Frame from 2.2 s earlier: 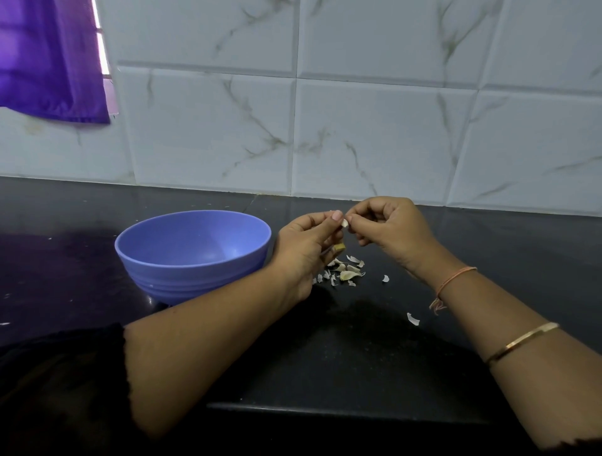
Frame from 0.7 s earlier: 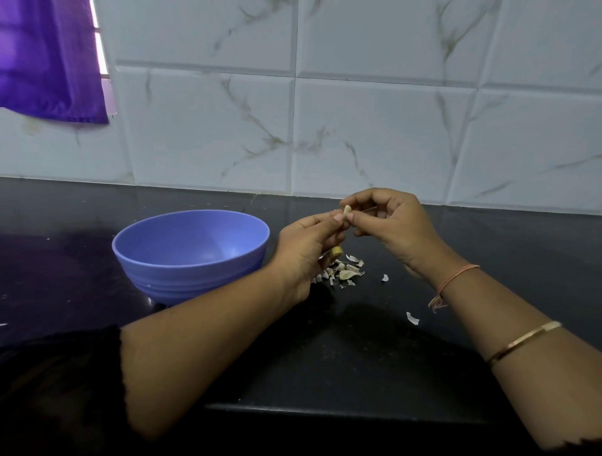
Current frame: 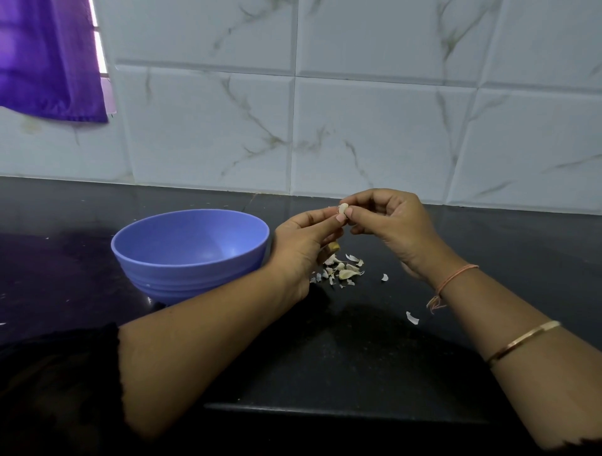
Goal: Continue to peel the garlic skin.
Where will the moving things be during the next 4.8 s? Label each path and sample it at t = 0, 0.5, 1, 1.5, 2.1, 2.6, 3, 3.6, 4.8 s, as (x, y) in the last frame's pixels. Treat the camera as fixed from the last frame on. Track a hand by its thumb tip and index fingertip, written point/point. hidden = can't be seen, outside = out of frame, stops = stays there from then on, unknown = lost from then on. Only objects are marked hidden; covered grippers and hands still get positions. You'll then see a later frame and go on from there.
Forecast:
left hand: (348, 216)/(344, 211) (348, 213)/(345, 215) (346, 215)/(347, 217) (344, 213)/(343, 215) (340, 215)/(341, 210) (336, 214)/(338, 213) (337, 213)/(339, 215) (346, 218)/(349, 220) (332, 220)/(340, 215)
right hand: (345, 211)/(340, 207) (345, 208)/(341, 206) (347, 213)/(339, 208) (343, 210)/(340, 210) (350, 209)/(345, 213) (341, 234)/(345, 234) (345, 215)/(338, 204) (344, 216)/(340, 209) (345, 218)/(340, 210)

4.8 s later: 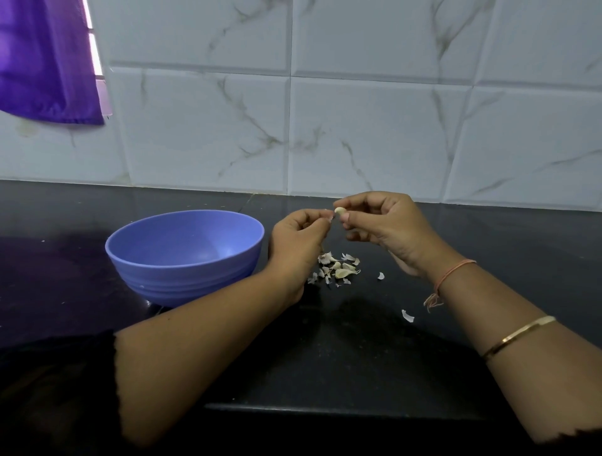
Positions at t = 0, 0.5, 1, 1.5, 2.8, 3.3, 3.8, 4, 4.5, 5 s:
left hand: (328, 220)/(335, 214) (334, 211)/(338, 212) (334, 210)/(333, 204) (338, 214)/(345, 211) (341, 216)/(338, 208) (339, 214)/(340, 207) (345, 218)/(345, 203) (343, 218)/(344, 204) (345, 217)/(343, 205) (339, 212)/(334, 204)
right hand: (340, 217)/(335, 209) (337, 224)/(336, 211) (339, 217)/(335, 214) (346, 216)/(344, 220) (335, 220)/(337, 214) (339, 212)/(338, 213) (339, 213)/(342, 217) (340, 214)/(340, 218) (343, 215)/(343, 219) (347, 211)/(358, 223)

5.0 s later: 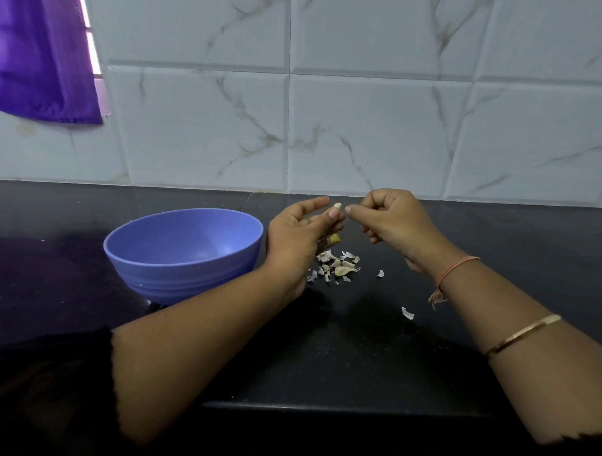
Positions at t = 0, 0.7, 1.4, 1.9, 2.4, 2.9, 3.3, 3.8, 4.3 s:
left hand: (339, 210)/(333, 201) (337, 212)/(337, 207) (334, 208)/(344, 209) (333, 203)/(344, 208) (335, 203)/(345, 209) (337, 209)/(346, 214) (338, 209)/(349, 215) (342, 211)/(351, 210) (343, 213)/(340, 200)
right hand: (347, 209)/(358, 221) (342, 206)/(338, 205) (338, 217)/(336, 208) (339, 210)/(334, 204) (340, 209)/(334, 207) (342, 212)/(340, 215) (344, 213)/(341, 214) (346, 204)/(344, 208) (358, 198)/(363, 214)

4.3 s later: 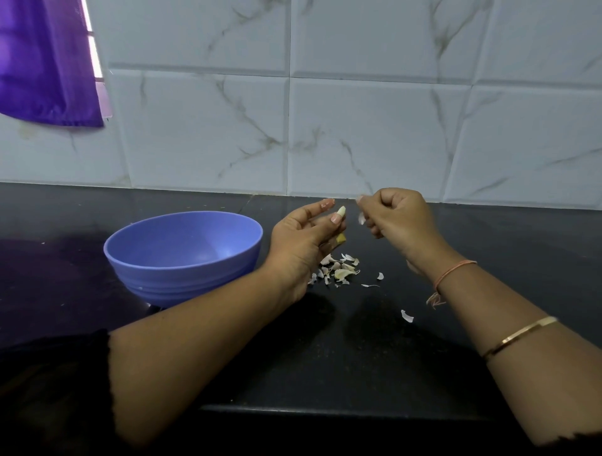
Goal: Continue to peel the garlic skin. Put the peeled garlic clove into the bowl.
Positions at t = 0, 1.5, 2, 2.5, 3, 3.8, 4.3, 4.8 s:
small pale garlic clove: (341, 212) (339, 219) (259, 203) hidden hidden hidden hidden hidden
garlic clove with papery skin: hidden hidden hidden hidden hidden (326, 244) (334, 222) (332, 218)
right hand: (357, 200)/(362, 217) (341, 223)/(337, 215) (260, 203)/(260, 199) (302, 188)/(292, 182) (341, 253)/(331, 254) (333, 239)/(330, 240) (333, 227)/(331, 209) (333, 225)/(330, 219)

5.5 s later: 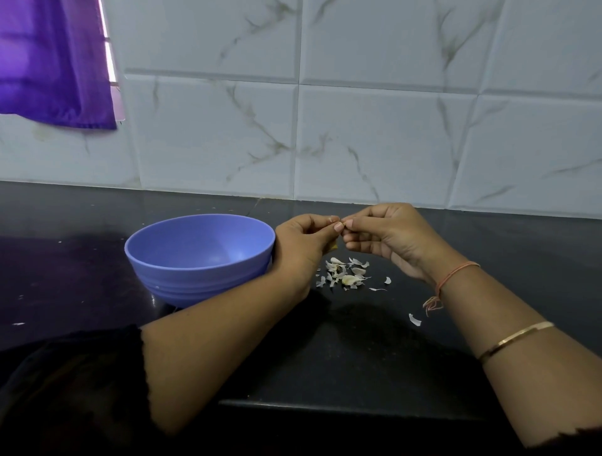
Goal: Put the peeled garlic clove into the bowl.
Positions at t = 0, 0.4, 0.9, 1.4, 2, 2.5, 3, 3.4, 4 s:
garlic clove with papery skin: (342, 223) (345, 223) (348, 221) (354, 223) (358, 221) (357, 216) (352, 220) stops
left hand: (343, 224)/(340, 220) (345, 224)/(344, 222) (346, 223)/(347, 219) (353, 225)/(354, 223) (354, 226)/(355, 223) (352, 223)/(353, 220) (350, 223)/(349, 217) (345, 223)/(341, 216) (345, 219)/(342, 216)
right hand: (344, 225)/(341, 229) (347, 226)/(345, 231) (348, 219)/(345, 224) (353, 222)/(353, 225) (355, 222)/(356, 223) (355, 217)/(352, 219) (351, 222)/(354, 227) (351, 220)/(343, 219) (346, 223)/(345, 214)

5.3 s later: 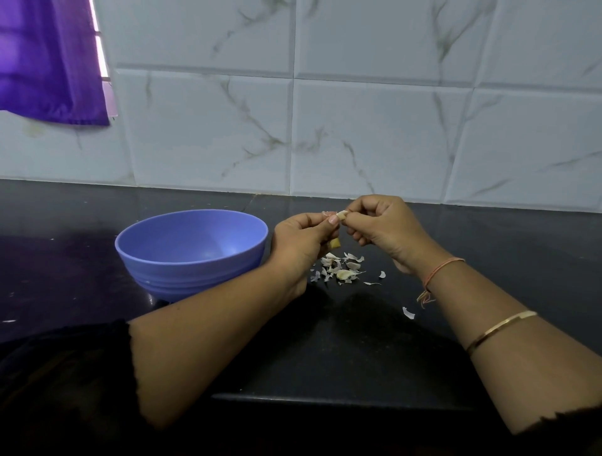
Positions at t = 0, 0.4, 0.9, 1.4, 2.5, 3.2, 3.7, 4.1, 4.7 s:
left hand: (338, 218)/(340, 218) (338, 218)/(342, 221) (341, 216)/(346, 219) (335, 214)/(339, 216) (336, 215)/(341, 221) (338, 210)/(344, 219) (331, 197)/(335, 212) (334, 209)/(335, 213) (337, 221)/(334, 213)
right hand: (340, 216)/(341, 223) (344, 218)/(343, 225) (345, 220)/(347, 227) (353, 219)/(346, 214) (338, 211)/(335, 212) (345, 207)/(341, 212) (339, 210)/(341, 210) (337, 215)/(337, 213) (341, 217)/(335, 212)

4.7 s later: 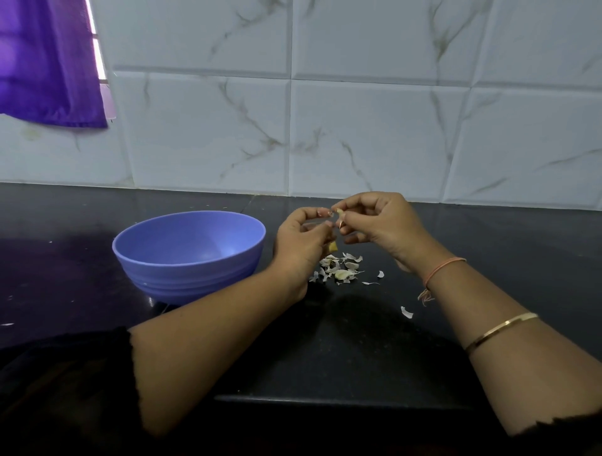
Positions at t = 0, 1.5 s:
left hand: (334, 221)/(332, 213) (333, 208)/(335, 211)

